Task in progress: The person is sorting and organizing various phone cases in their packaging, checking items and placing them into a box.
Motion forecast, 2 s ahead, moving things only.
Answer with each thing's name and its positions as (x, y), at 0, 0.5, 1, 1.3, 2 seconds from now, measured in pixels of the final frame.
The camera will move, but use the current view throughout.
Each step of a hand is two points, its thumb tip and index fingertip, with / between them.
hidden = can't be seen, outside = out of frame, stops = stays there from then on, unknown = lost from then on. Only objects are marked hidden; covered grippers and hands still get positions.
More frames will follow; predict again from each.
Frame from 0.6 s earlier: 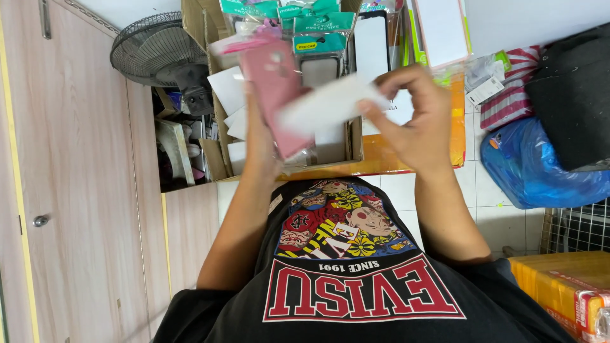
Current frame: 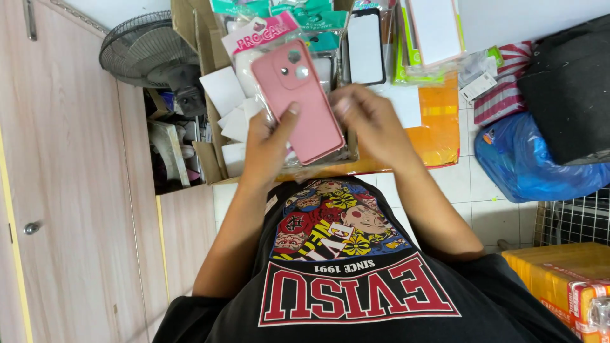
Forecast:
pink phone case in plastic packaging: (295, 97) (371, 30) (370, 38) stops
white paper slip: (316, 123) (310, 135) (310, 135) (310, 135) hidden
black-rimmed clear phone case in teal-topped packaging: (323, 67) (323, 67) (323, 67) (304, 82) (269, 108)
left hand: (296, 110)/(302, 105) (296, 116)/(291, 98) (296, 120)/(294, 107) (296, 117)/(291, 104) (292, 120)/(295, 98)
right hand: (338, 107)/(335, 102) (383, 44)/(393, 20) (327, 69)/(339, 64) (315, 87)/(329, 70) (312, 87)/(320, 79)

